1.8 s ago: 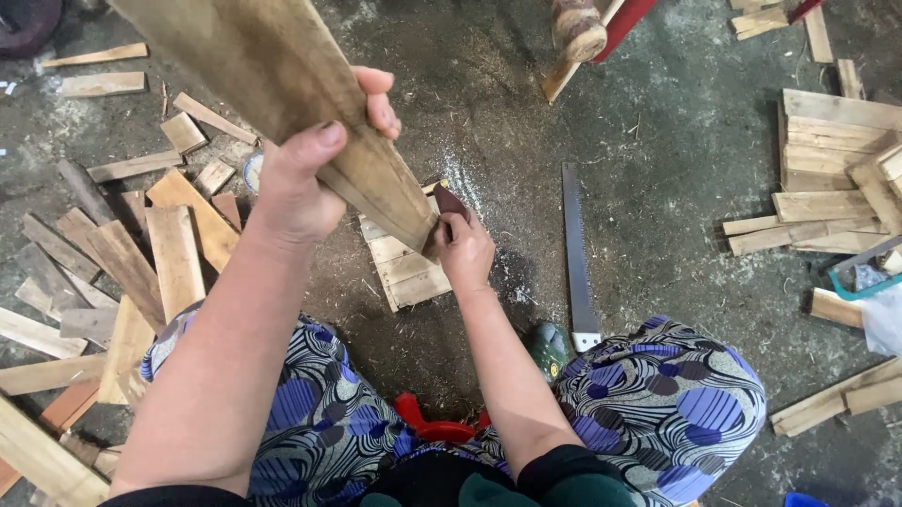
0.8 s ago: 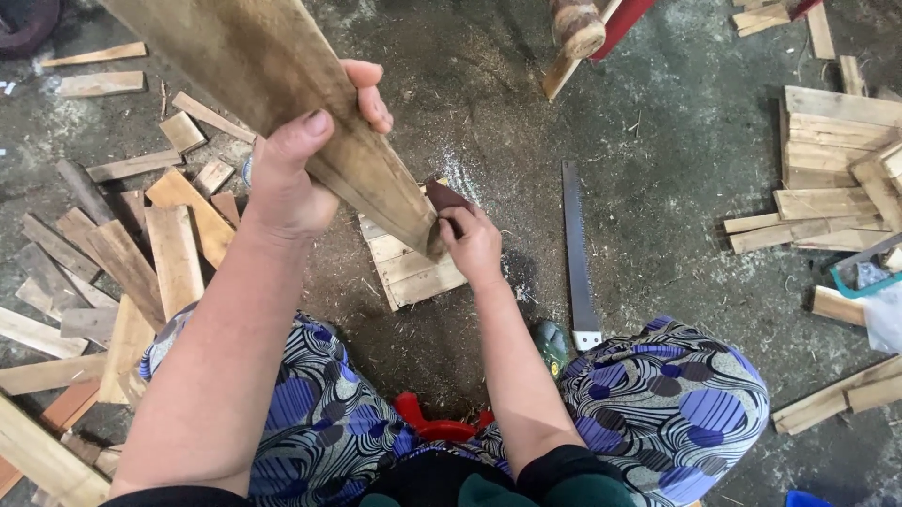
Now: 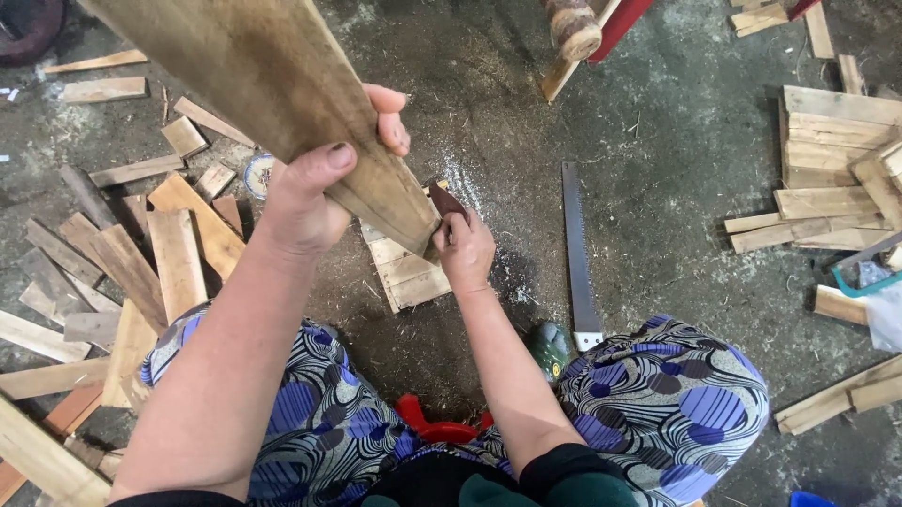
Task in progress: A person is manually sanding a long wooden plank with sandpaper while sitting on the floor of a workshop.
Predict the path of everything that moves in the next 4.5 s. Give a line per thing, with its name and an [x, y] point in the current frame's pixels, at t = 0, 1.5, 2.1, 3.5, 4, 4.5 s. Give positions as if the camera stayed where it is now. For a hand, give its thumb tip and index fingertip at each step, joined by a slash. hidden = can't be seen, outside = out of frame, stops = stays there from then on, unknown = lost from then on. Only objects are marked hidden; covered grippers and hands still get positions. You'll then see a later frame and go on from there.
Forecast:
long wooden plank: [289, 96] [285, 86] [275, 83] [262, 88] [276, 88] [242, 78]
piece of brown sandpaper: [445, 204] [444, 207] [458, 194] [445, 204] [435, 203] [394, 211]
left hand: [354, 161]/[391, 101] [350, 144]/[384, 90] [333, 135]/[368, 83] [317, 137]/[359, 84] [346, 130]/[353, 69] [292, 98]/[318, 69]
right hand: [446, 229]/[449, 224] [447, 231]/[448, 228] [460, 217]/[460, 211] [442, 226]/[444, 222] [438, 235]/[436, 213] [376, 253]/[393, 193]

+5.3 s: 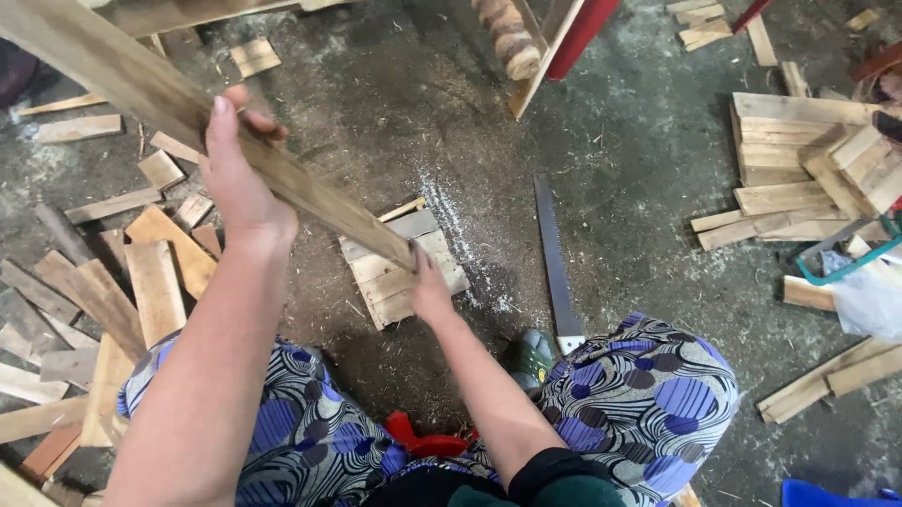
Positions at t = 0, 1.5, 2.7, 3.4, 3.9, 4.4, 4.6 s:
long wooden plank: [183, 110] [268, 92] [96, 103] [129, 103] [121, 114] [153, 111] [152, 113]
piece of brown sandpaper: [414, 255] [405, 231] [333, 219] [374, 222] [351, 219] [382, 201] [395, 209]
left hand: [220, 106]/[243, 95] [321, 131]/[334, 84] [142, 112]/[98, 23] [129, 96]/[189, 57] [123, 100]/[164, 80] [191, 107]/[241, 91] [191, 114]/[259, 96]
right hand: [421, 282]/[411, 239] [405, 249]/[409, 206] [370, 261]/[333, 227] [413, 274]/[378, 231] [396, 272]/[359, 229] [402, 250]/[381, 209] [415, 257]/[396, 215]

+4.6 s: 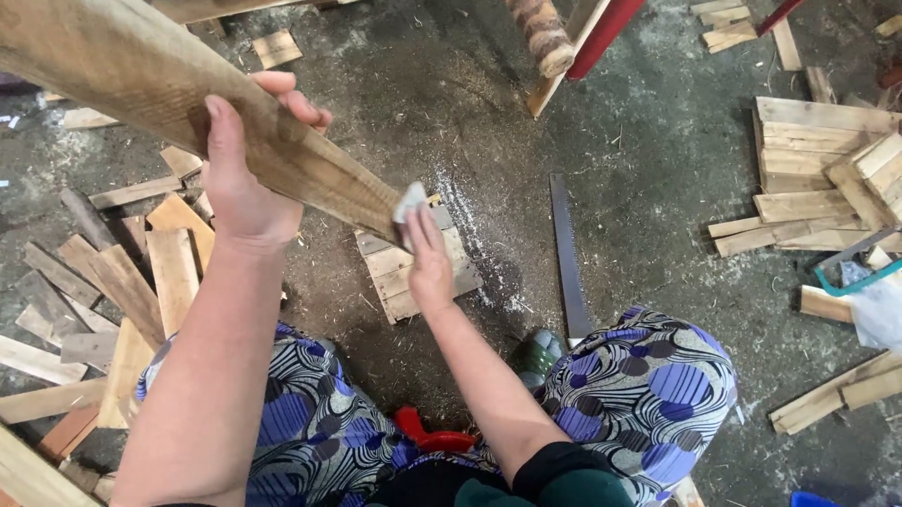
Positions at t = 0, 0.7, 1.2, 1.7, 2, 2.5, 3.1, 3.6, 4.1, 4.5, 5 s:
long wooden plank: [183, 101] [212, 92] [200, 84] [225, 96] [243, 98] [192, 105] [198, 104] [237, 57] [223, 70] [191, 71] [240, 50]
piece of brown sandpaper: [409, 206] [419, 212] [415, 202] [435, 246] [374, 198] [410, 200] [451, 247] [423, 244] [404, 245] [392, 230] [414, 259]
left hand: [221, 104]/[285, 88] [218, 113]/[314, 94] [218, 98]/[299, 80] [332, 134]/[311, 96] [287, 110]/[310, 97] [164, 99]/[252, 86] [160, 100]/[258, 85] [323, 122]/[338, 106] [326, 126]/[318, 94] [306, 118]/[291, 98] [329, 132]/[345, 122]
right hand: [427, 253]/[410, 211] [433, 225]/[421, 199] [415, 226]/[414, 199] [438, 262]/[438, 236] [407, 245]/[379, 212] [414, 226]/[404, 210] [453, 257]/[453, 232] [431, 267]/[427, 244] [401, 251]/[407, 234] [405, 279]/[394, 227] [426, 291]/[412, 248]

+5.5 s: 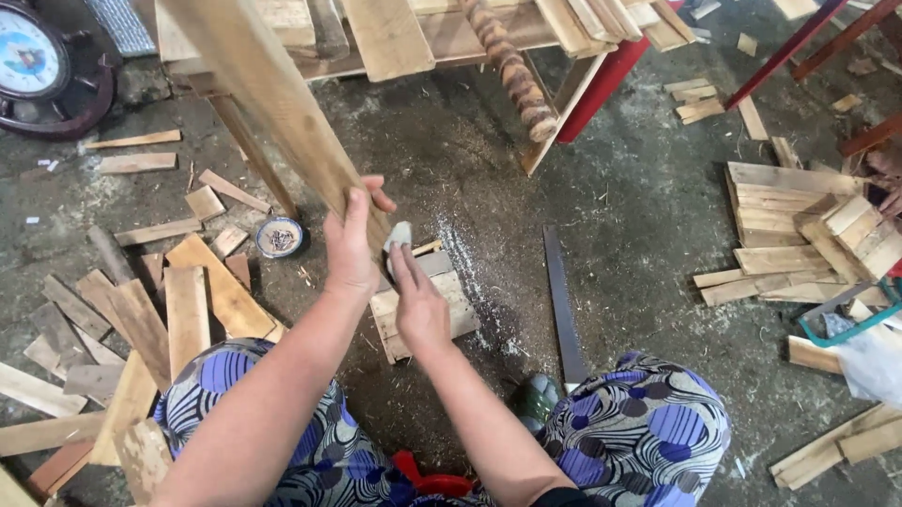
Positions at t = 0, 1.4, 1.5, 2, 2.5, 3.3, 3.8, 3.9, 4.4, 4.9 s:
long wooden plank: [289, 115] [233, 142] [271, 138] [288, 131] [301, 134] [223, 154] [217, 157] [235, 154] [245, 156] [309, 154]
piece of brown sandpaper: [397, 241] [464, 291] [468, 277] [399, 230] [442, 299] [399, 278] [430, 302] [416, 291] [429, 295] [425, 285]
left hand: [350, 181]/[377, 177] [281, 173]/[328, 165] [312, 170]/[351, 161] [304, 167]/[350, 134] [313, 161]/[330, 142] [265, 164]/[267, 140] [249, 167]/[266, 143] [270, 160]/[283, 140] [266, 172]/[310, 146] [341, 176]/[369, 161]
right hand: [414, 293]/[396, 244] [465, 307]/[464, 277] [470, 299]/[467, 271] [412, 271]/[395, 229] [444, 311]/[441, 283] [413, 309]/[388, 276] [441, 331]/[428, 296] [430, 323]/[413, 283] [437, 320]/[425, 288] [439, 284]/[425, 261]

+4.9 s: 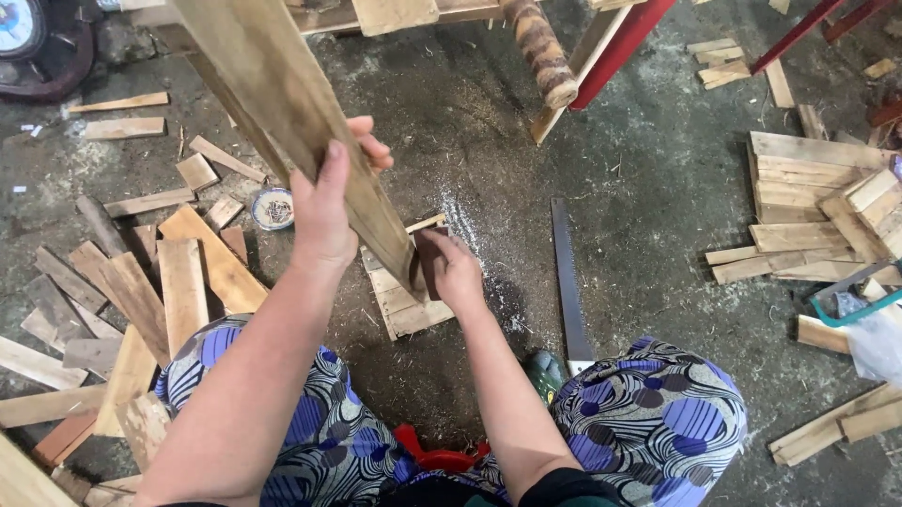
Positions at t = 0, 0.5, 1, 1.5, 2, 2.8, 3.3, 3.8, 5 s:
long wooden plank: [299, 110] [351, 121] [355, 122] [371, 126] [369, 127] [364, 126] [369, 126] [347, 123] [365, 125]
piece of brown sandpaper: [426, 256] [432, 238] [434, 238] [437, 239] [441, 236] [439, 231] [445, 232] [444, 221] [446, 224]
left hand: [335, 136]/[367, 119] [383, 174]/[417, 144] [391, 179]/[423, 148] [405, 188]/[436, 157] [403, 186]/[437, 156] [393, 180]/[432, 154] [402, 189]/[443, 160] [372, 164]/[415, 142] [395, 178]/[438, 154]
right hand: [440, 256]/[425, 232] [428, 245]/[426, 238] [431, 248]/[432, 244] [436, 248]/[436, 246] [442, 245]/[440, 243] [437, 242]/[432, 238] [449, 240]/[446, 240] [452, 237]/[452, 230] [452, 235]/[451, 231]

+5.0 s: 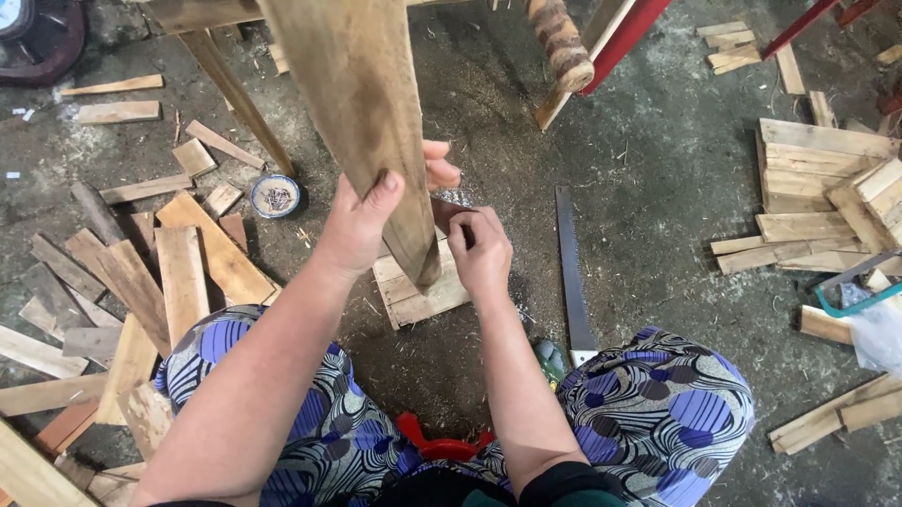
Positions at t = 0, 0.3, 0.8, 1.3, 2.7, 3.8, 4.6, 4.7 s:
long wooden plank: [366, 113] [366, 113] [367, 113] [359, 112] [355, 99] [330, 116] [313, 130] [314, 126]
piece of brown sandpaper: [448, 215] [445, 223] [445, 226] [443, 226] [420, 216] [420, 240] [428, 255] [425, 224]
left hand: [398, 170]/[442, 143] [391, 165]/[439, 139] [396, 169]/[435, 142] [389, 168]/[431, 145] [403, 161]/[424, 123] [377, 144]/[389, 118] [385, 158]/[371, 123] [381, 157]/[367, 125]
right hand: [455, 227]/[454, 223] [439, 235]/[439, 230] [444, 235]/[445, 232] [439, 236]/[440, 234] [387, 256]/[421, 198] [437, 234]/[428, 209] [440, 259]/[437, 250] [439, 249]/[438, 242]

